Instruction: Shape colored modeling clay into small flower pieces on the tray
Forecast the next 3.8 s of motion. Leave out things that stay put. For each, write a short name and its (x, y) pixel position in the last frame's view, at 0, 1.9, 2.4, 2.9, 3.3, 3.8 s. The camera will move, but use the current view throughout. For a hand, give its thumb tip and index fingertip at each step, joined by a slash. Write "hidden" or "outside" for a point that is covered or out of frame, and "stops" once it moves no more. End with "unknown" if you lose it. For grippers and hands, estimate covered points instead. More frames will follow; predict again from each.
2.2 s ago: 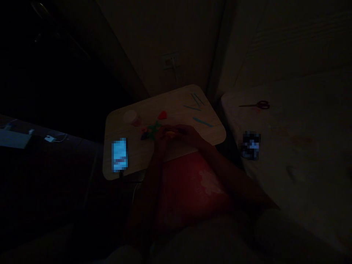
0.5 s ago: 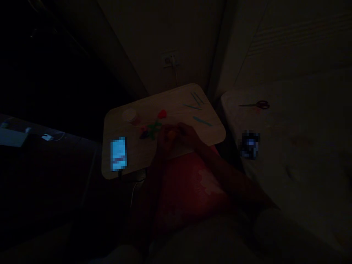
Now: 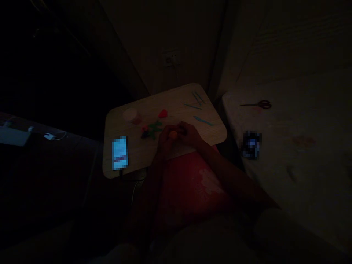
left hand: (178, 134)/(176, 129) (169, 127)/(171, 123) (173, 130)/(172, 129) (172, 128)/(171, 127) (169, 125)/(173, 127) (170, 127)/(169, 127)

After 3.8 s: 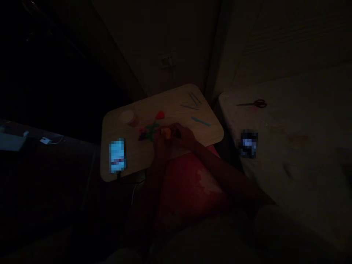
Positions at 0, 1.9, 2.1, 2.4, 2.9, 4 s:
orange clay lump: (167, 133) (168, 133) (172, 133) stops
left hand: (168, 128)/(167, 128) (167, 128)/(167, 129) (166, 127)/(171, 128) (177, 131)/(175, 127) (176, 132)/(177, 134) (177, 132)/(179, 138)
right hand: (171, 137)/(170, 129) (172, 131)/(168, 129) (174, 131)/(171, 130) (177, 131)/(177, 124) (174, 130)/(175, 133) (175, 129)/(179, 136)

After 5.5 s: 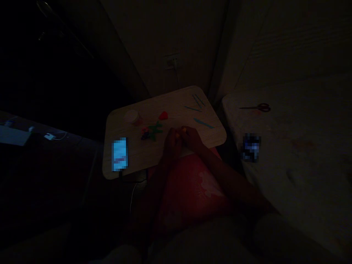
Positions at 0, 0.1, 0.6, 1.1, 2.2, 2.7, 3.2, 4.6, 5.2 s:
orange clay lump: (184, 130) (185, 130) (190, 126) hidden hidden (185, 122) (190, 133) (186, 134) (185, 135)
small orange clay piece: hidden (177, 135) (173, 133) hidden hidden (178, 121) hidden (178, 122) (178, 122)
left hand: (183, 134)/(180, 137) (183, 133)/(179, 137) (173, 134)/(174, 132) (178, 137)/(178, 128) (179, 126)/(181, 126) (179, 126)/(176, 120) (177, 131)/(179, 122) (189, 137)/(186, 132) (185, 136)/(188, 138)
right hand: (178, 128)/(180, 137) (178, 127)/(181, 136) (187, 122)/(184, 123) (189, 122)/(187, 128) unknown

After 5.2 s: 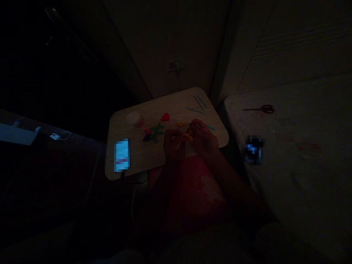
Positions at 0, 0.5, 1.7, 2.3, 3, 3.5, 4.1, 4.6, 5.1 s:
left hand: (187, 138)/(189, 140) (187, 141)/(185, 140) (187, 134)/(177, 135) (185, 136)/(174, 138) (185, 134)/(174, 141) (183, 132)/(171, 143) stops
right hand: (196, 132)/(195, 123) (187, 139)/(187, 133) (185, 135)/(189, 135) (189, 135)/(189, 132) (190, 133)/(194, 133) (190, 137)/(189, 136) (191, 134)/(190, 136) (189, 135)/(189, 135) (189, 137)/(187, 137)

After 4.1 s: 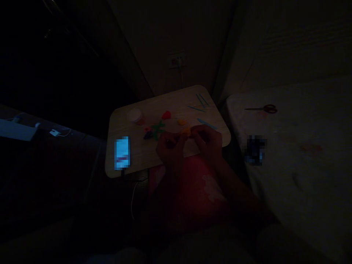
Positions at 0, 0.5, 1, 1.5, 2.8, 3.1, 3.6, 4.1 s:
orange clay lump: (186, 133) (186, 133) (185, 131) (186, 130) (185, 130) (182, 130) (181, 130) (179, 134)
left hand: (186, 133)/(174, 144) (185, 133)/(174, 144) (185, 131)/(174, 143) (182, 130)/(172, 143) (181, 130)/(171, 142) (179, 128)/(172, 131) (178, 131)/(178, 126) (183, 134)/(183, 130)
right hand: (193, 132)/(192, 135) (191, 134)/(191, 134) (190, 135)/(188, 136) (196, 129)/(195, 132) (220, 111)/(232, 95) (200, 114)/(201, 109) (181, 132)/(180, 129) (180, 130)/(177, 138)

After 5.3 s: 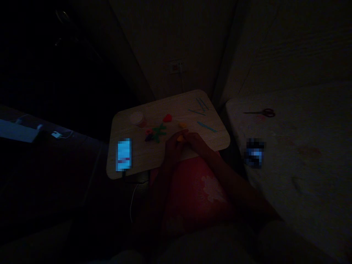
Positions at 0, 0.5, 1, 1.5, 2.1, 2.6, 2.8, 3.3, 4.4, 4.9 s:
right hand: (183, 133)/(181, 142) (178, 138)/(179, 143) (182, 137)/(180, 143) (180, 136)/(179, 144) (180, 138)/(181, 144) (183, 137)/(181, 145) (182, 135)/(180, 144) (179, 138)/(181, 144) (180, 137)/(181, 144) (183, 136)/(182, 144)

